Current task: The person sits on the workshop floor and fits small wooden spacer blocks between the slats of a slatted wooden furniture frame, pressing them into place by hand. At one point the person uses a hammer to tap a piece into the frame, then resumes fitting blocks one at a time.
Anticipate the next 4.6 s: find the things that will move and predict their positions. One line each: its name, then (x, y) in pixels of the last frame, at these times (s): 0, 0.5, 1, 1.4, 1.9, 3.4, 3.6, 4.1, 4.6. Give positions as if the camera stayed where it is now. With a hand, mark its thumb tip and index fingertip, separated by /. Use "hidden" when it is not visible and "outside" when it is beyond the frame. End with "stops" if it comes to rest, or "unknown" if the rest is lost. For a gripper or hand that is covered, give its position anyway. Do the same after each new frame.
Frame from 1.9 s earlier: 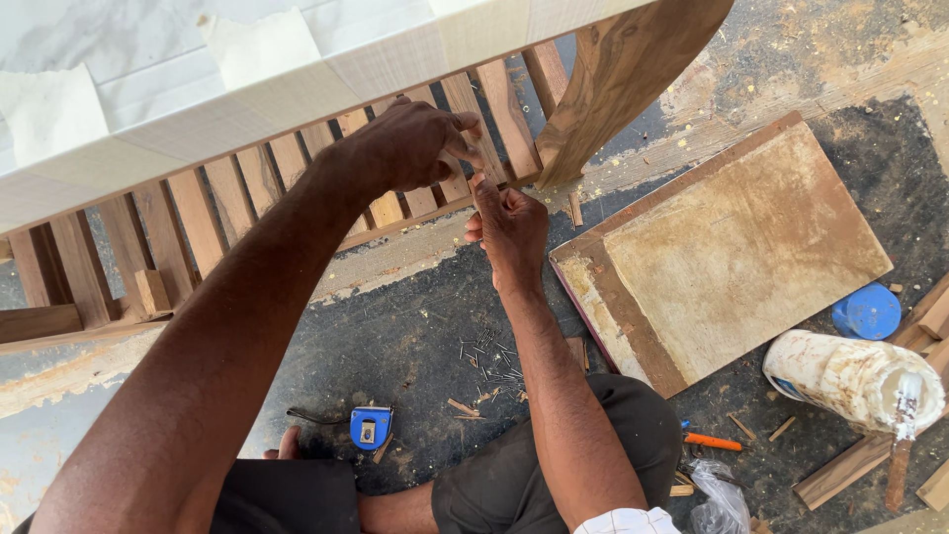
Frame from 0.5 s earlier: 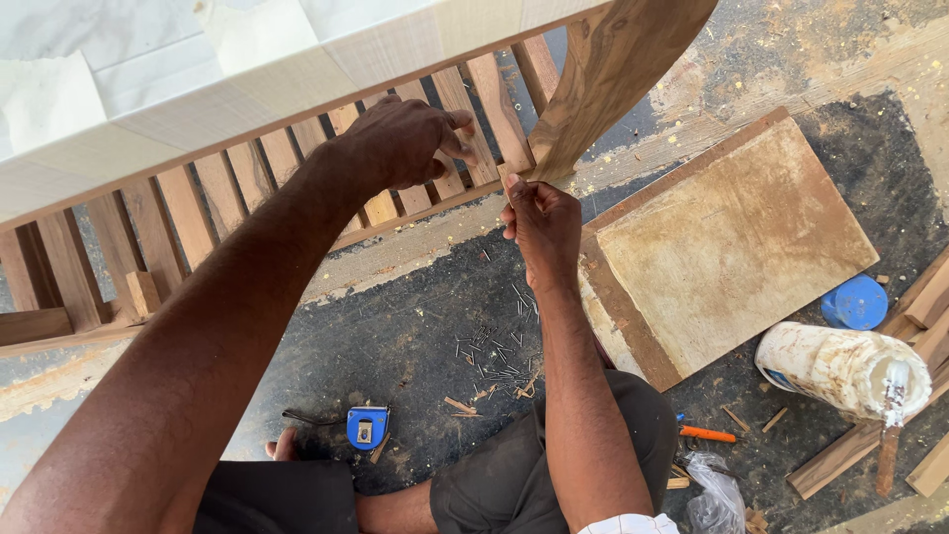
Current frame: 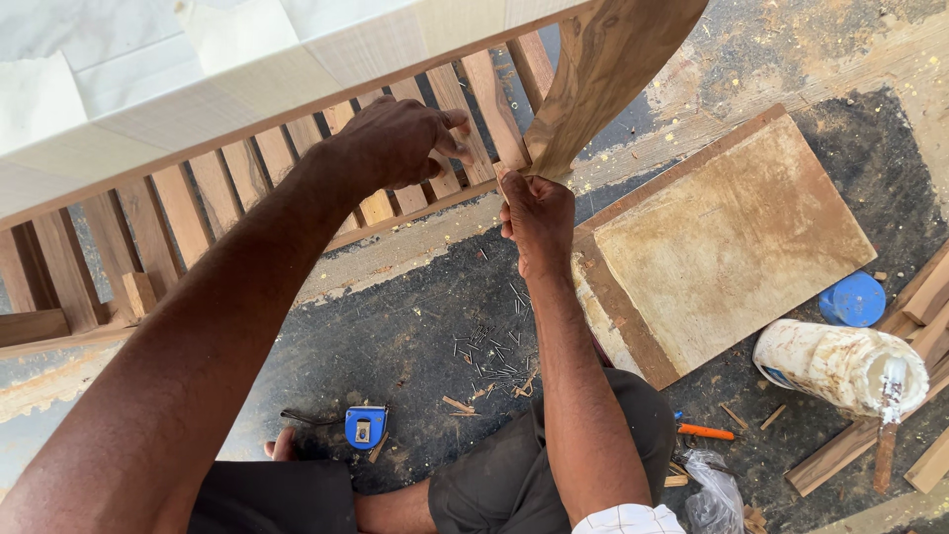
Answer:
small wooden spacer block: (501, 172) (471, 186) (468, 186) (468, 187) (468, 186) (439, 207) (439, 202) stops
right hand: (504, 170)/(500, 194) (474, 188)/(466, 206) (469, 185)/(466, 211) (470, 188)/(466, 212) (470, 187)/(467, 213) (410, 226)/(452, 209) (402, 213)/(442, 193) (408, 211)/(433, 192) (443, 209)/(466, 193)

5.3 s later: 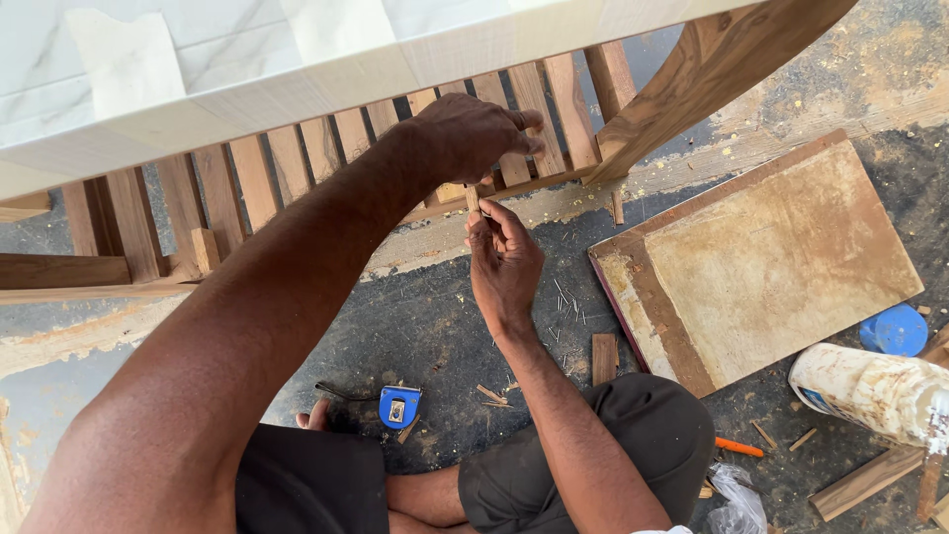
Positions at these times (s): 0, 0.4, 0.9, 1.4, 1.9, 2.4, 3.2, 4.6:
small wooden spacer block: (473, 199) (465, 196) (462, 192) (471, 192) (472, 184) (474, 184) (474, 188) (441, 193)
left hand: (487, 164)/(542, 148) (479, 160)/(538, 147) (483, 170)/(542, 148) (498, 180)/(536, 152) (442, 192)/(445, 158) (443, 202)/(446, 139) (448, 157)/(442, 161) (456, 162)/(452, 158)
right hand: (472, 220)/(477, 201) (469, 213)/(475, 200) (459, 208)/(464, 177) (479, 206)/(467, 181) (478, 199)/(476, 192) (483, 200)/(477, 187) (491, 204)/(475, 187) (436, 228)/(442, 198)

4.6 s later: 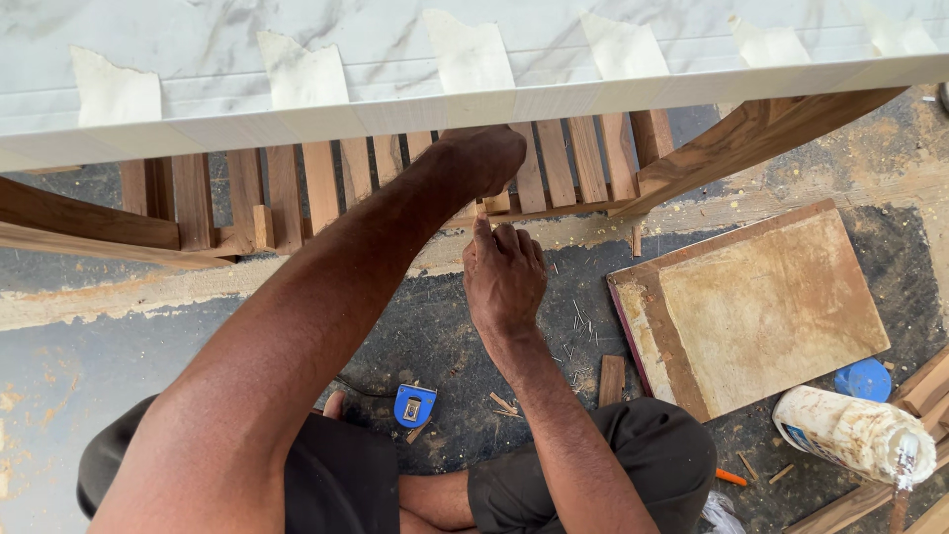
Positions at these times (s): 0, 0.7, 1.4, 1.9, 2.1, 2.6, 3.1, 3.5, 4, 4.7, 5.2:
small wooden spacer block: (482, 212) (477, 211) (476, 210) (476, 209) (479, 207) (485, 211) (486, 215) (463, 208) (454, 211) (451, 207) (455, 218)
left hand: (495, 186)/(491, 182) (486, 196)/(486, 190) (480, 203)/(488, 196) (480, 201)/(493, 190) (478, 201)/(490, 191) (491, 192)/(487, 185) (489, 193)/(485, 187) (489, 194)/(490, 189) (495, 191)/(487, 185) (486, 195)/(491, 190) (476, 186)/(476, 191)
right hand: (472, 243)/(482, 217) (472, 236)/(479, 213) (441, 248)/(443, 215) (470, 239)/(474, 209) (477, 240)/(477, 206) (484, 229)/(500, 211) (481, 236)/(495, 230) (455, 231)/(467, 210) (448, 231)/(454, 211) (447, 236)/(452, 207) (471, 231)/(456, 207)

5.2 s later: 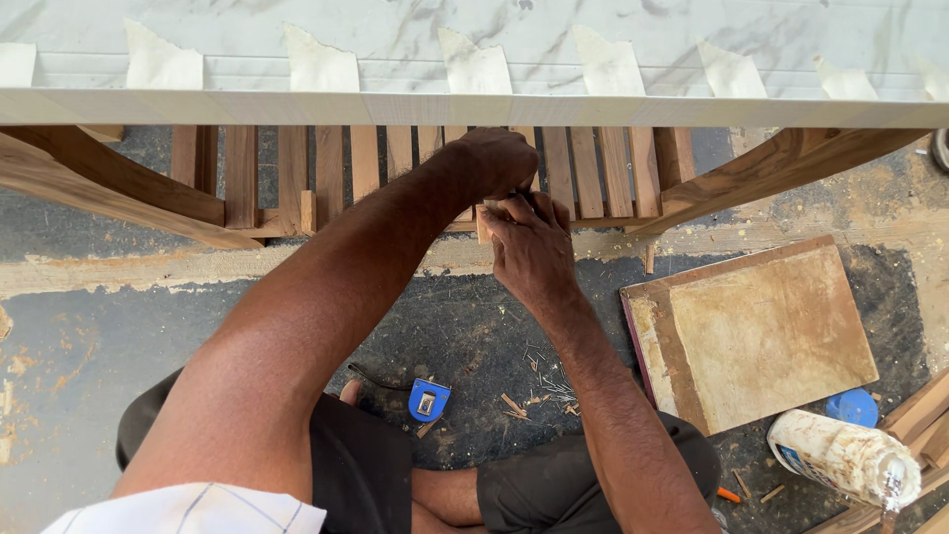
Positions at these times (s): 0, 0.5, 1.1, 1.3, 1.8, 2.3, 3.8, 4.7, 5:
small wooden spacer block: (482, 224) (482, 222) (481, 224) (480, 225) (483, 225) (484, 222) (450, 215) (455, 224) (455, 226)
left hand: (502, 196)/(501, 200) (460, 200)/(465, 180) (445, 176)/(442, 177) (444, 181)/(441, 184) (454, 190)/(451, 183) (474, 173)/(474, 167) (453, 191)/(460, 172) (458, 193)/(466, 178) (459, 194)/(467, 178)
right hand: (496, 238)/(484, 213) (501, 237)/(483, 216) (502, 235)/(483, 213) (501, 236)/(482, 215) (498, 234)/(485, 214) (478, 239)/(496, 219) (446, 234)/(455, 225) (471, 240)/(461, 211) (476, 237)/(458, 208)

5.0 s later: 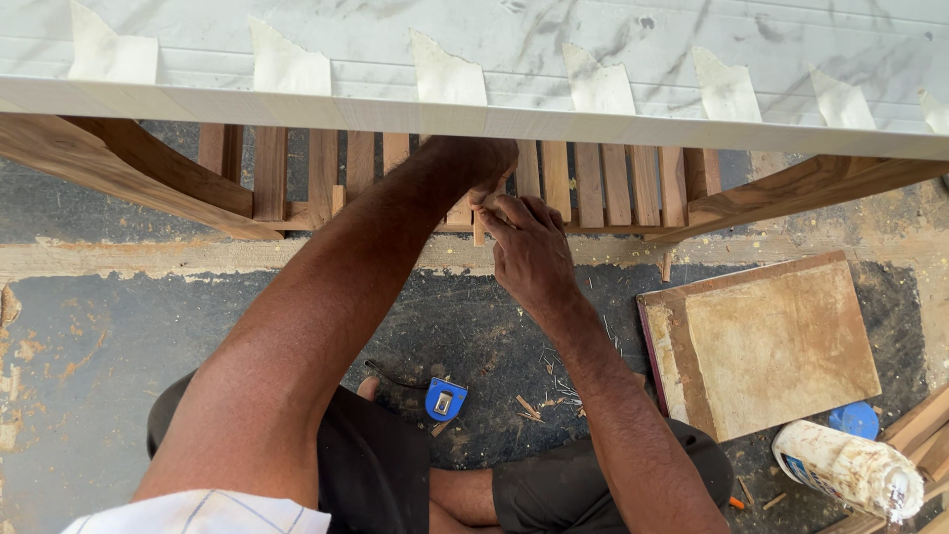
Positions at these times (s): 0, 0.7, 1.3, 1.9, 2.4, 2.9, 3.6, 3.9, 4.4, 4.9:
small wooden spacer block: (479, 228) (478, 224) (480, 226) (456, 292) (430, 316) (472, 318) (455, 232) (448, 231) stops
left hand: (481, 196)/(489, 181) (441, 223)/(434, 221) (464, 194)/(459, 188) (467, 182)/(465, 177) (458, 184)/(457, 176) (460, 206)/(468, 180) (484, 185)/(479, 159) (468, 204)/(475, 164) (461, 193)/(465, 157) (470, 180)/(475, 146)
right hand: (499, 240)/(483, 211) (493, 246)/(483, 213) (496, 246)/(487, 215) (485, 252)/(495, 253) (427, 324)/(438, 315) (478, 327)/(480, 302) (445, 251)/(452, 245) (438, 249)/(446, 242) (433, 242)/(442, 220) (439, 236)/(444, 232)

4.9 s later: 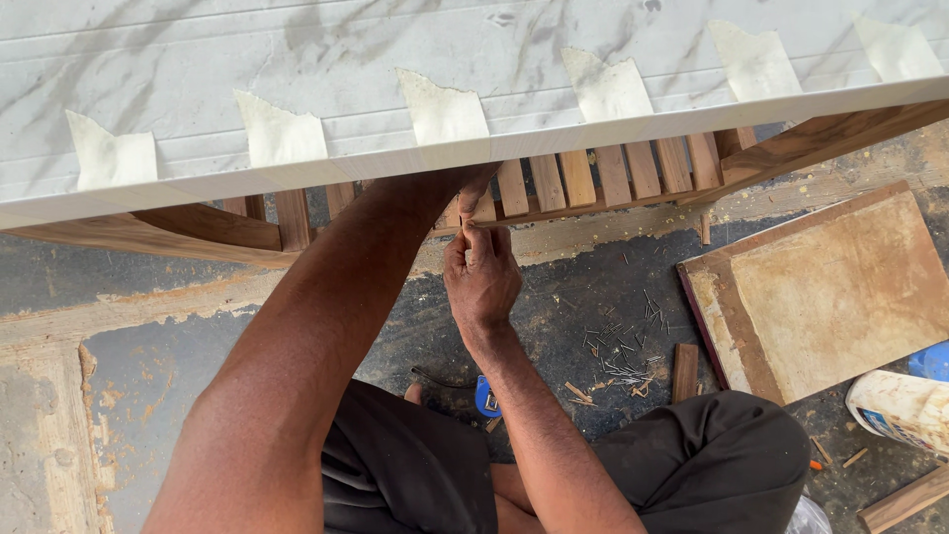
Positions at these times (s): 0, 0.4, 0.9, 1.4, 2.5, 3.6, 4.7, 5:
small wooden spacer block: (464, 224) hidden hidden hidden hidden (461, 239) (471, 294) (476, 292)
left hand: (485, 168)/(485, 132) (490, 159)/(492, 125) (492, 155)/(496, 125) (483, 170)/(492, 144) (433, 229)/(434, 185) (423, 207)/(451, 205) (444, 214)/(445, 204) (428, 215)/(448, 210)
right hand: (463, 231)/(467, 226) (445, 257)/(438, 224) (466, 253)/(456, 212) (473, 242)/(474, 215) (475, 238)/(474, 215) (461, 246)/(498, 232) (487, 305)/(472, 286) (491, 303)/(473, 269)

